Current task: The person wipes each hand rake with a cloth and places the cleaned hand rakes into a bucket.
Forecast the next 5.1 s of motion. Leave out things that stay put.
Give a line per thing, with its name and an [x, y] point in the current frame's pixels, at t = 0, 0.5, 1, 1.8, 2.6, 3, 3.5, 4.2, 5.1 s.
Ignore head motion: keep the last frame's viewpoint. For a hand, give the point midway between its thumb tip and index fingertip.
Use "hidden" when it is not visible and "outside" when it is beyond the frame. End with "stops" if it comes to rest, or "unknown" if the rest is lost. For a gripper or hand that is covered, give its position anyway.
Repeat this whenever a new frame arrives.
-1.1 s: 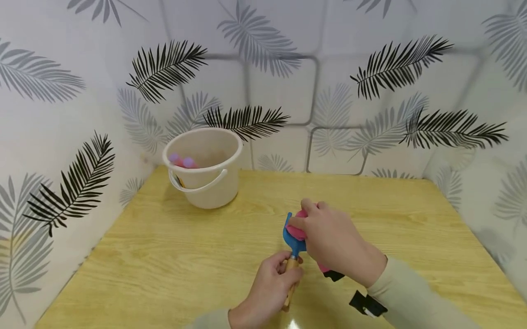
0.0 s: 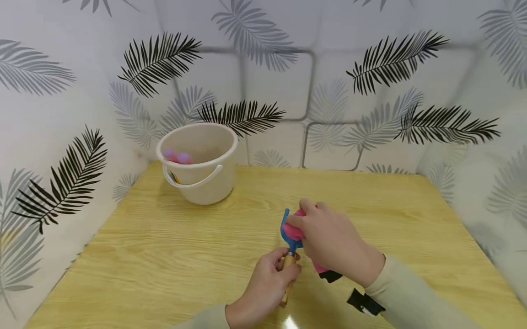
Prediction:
blue hand rake with wooden handle: [292, 249] [287, 251] [290, 245] [291, 246] [289, 254] [283, 235] [280, 233] [284, 235] [288, 236]
pink and black cloth: [297, 229] [293, 237] [302, 225] [295, 228] [288, 237] [304, 236] [298, 236] [301, 228] [295, 206]
left hand: [301, 255] [297, 249] [298, 247] [300, 248] [301, 253] [291, 240] [289, 237] [294, 240] [295, 239]
right hand: [297, 223] [292, 227] [302, 218] [292, 226] [292, 233] [298, 226] [293, 225] [300, 219] [292, 203]

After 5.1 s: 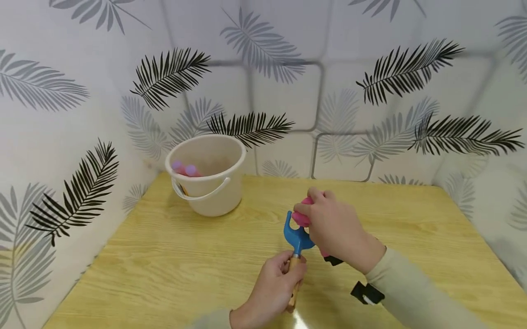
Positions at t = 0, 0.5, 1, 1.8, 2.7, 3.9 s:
blue hand rake with wooden handle: [297, 250] [304, 255] [298, 249] [295, 251] [289, 240] [214, 156]
pink and black cloth: [304, 219] [301, 219] [303, 226] [311, 251] [329, 232] [351, 255]
left hand: [304, 254] [310, 260] [305, 254] [303, 252] [297, 240] [212, 156]
right hand: [301, 216] [299, 217] [299, 222] [304, 233] [320, 209] [336, 233]

